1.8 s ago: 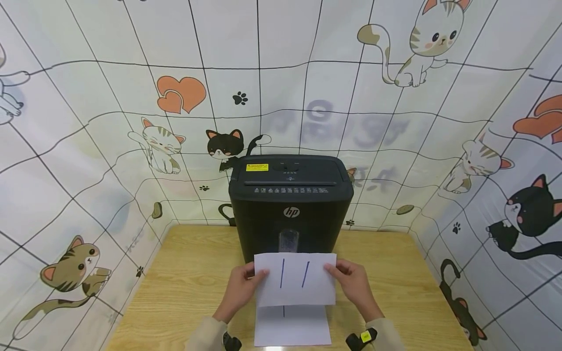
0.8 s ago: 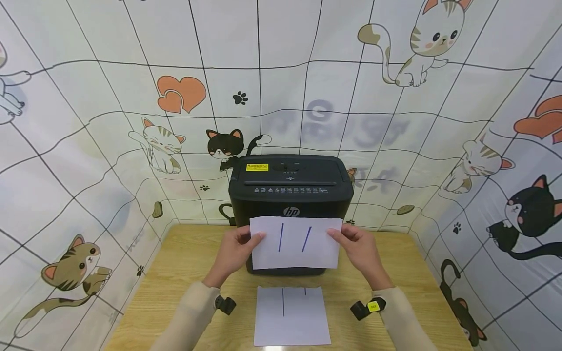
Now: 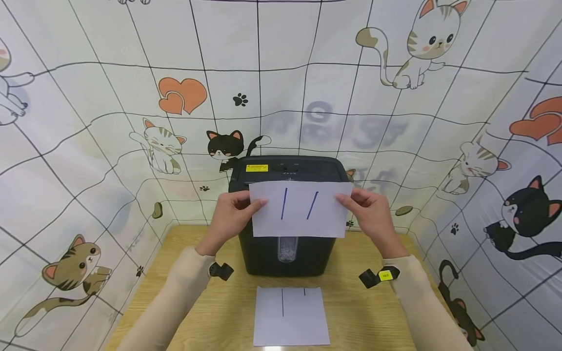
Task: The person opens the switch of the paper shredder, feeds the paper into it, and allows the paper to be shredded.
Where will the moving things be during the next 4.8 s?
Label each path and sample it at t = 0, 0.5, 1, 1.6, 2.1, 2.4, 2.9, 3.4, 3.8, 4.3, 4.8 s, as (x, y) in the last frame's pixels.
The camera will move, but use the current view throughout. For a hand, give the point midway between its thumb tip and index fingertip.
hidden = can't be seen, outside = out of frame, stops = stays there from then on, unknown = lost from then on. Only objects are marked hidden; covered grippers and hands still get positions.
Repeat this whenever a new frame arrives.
white paper sheet with two slanted lines: (299, 209) (299, 181) (297, 161) (293, 158) (291, 163) (291, 166) (290, 168) (290, 169) (290, 170) (290, 175) (290, 180)
left hand: (262, 209) (266, 177) (266, 153) (261, 157) (264, 157) (263, 161) (262, 164) (263, 165) (262, 168) (261, 175) (265, 173)
right hand: (341, 199) (346, 174) (344, 153) (338, 152) (330, 156) (329, 161) (327, 161) (327, 163) (326, 167) (326, 169) (324, 173)

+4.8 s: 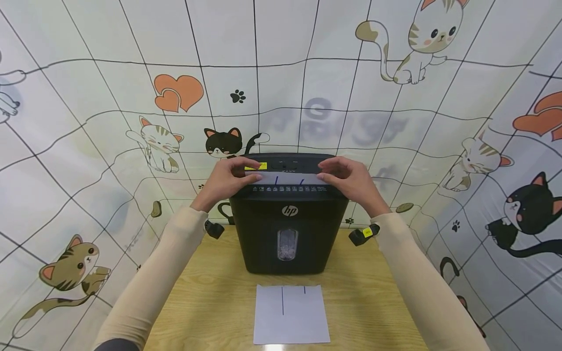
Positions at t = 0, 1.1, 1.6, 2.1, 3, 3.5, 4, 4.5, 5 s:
left hand: (263, 172) (249, 183) (237, 211) (236, 244) (261, 288) (267, 298) (268, 303) (267, 310) (265, 310)
right hand: (323, 171) (340, 185) (352, 211) (347, 239) (321, 280) (314, 295) (314, 300) (315, 298) (320, 291)

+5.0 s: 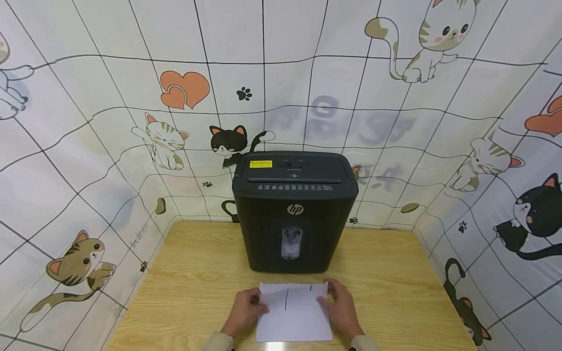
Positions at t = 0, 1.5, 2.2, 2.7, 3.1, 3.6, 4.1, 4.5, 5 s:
white paper sheet with one long and one short line: (294, 311) (299, 275) (300, 247) (302, 227) (306, 207) (304, 178) (301, 156) (301, 152) (298, 157)
left hand: (269, 308) (270, 268) (267, 242) (266, 220) (268, 201) (263, 170) (262, 148) (265, 144) (263, 149)
right hand: (324, 290) (336, 261) (340, 233) (345, 214) (352, 195) (352, 163) (349, 140) (347, 138) (342, 144)

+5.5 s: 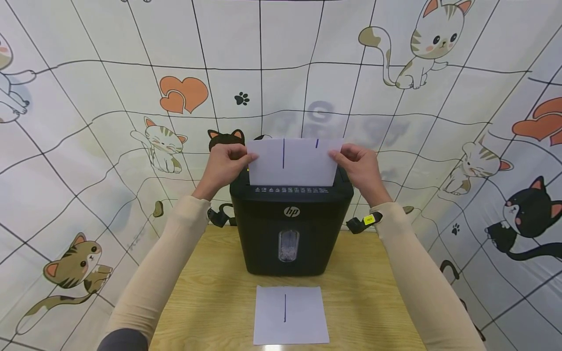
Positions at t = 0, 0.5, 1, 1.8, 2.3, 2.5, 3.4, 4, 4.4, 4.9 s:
white paper sheet with one long and one short line: (292, 163) (292, 165) (292, 167) (290, 168) (291, 172) (291, 176) (291, 183) hidden hidden hidden
left hand: (259, 158) (258, 162) (257, 163) (256, 165) (256, 173) (257, 173) (258, 175) (247, 187) (241, 202) (236, 230)
right hand: (334, 153) (333, 158) (333, 162) (333, 164) (331, 167) (330, 170) (332, 179) (345, 191) (352, 204) (354, 229)

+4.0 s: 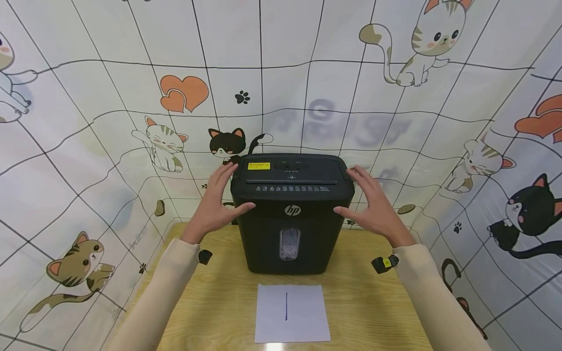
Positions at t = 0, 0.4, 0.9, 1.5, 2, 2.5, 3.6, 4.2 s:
left hand: (248, 185) (241, 201) (237, 229) (240, 262) (258, 286) (269, 298) (275, 302) (270, 299)
right hand: (346, 190) (352, 202) (355, 227) (344, 258) (325, 283) (315, 297) (314, 299) (321, 293)

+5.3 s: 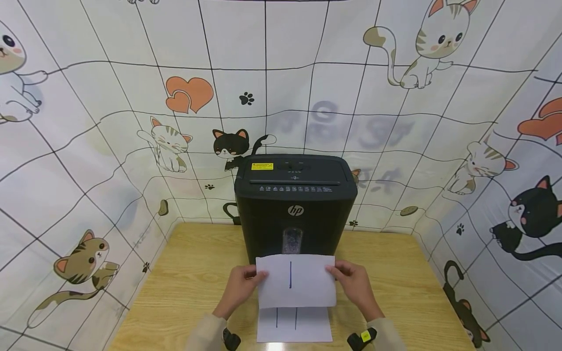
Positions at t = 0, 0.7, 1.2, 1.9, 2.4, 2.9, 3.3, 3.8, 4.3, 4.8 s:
white paper sheet with a single line: (296, 281) (294, 257) (297, 239) (298, 209) (298, 183) (299, 160) (298, 154) (297, 157) (296, 161) (296, 165)
left hand: (271, 274) (265, 252) (267, 233) (261, 208) (259, 180) (264, 153) (263, 149) (267, 151) (267, 156) (267, 160)
right hand: (331, 269) (332, 243) (338, 226) (344, 199) (347, 173) (347, 150) (343, 145) (341, 147) (338, 155) (337, 160)

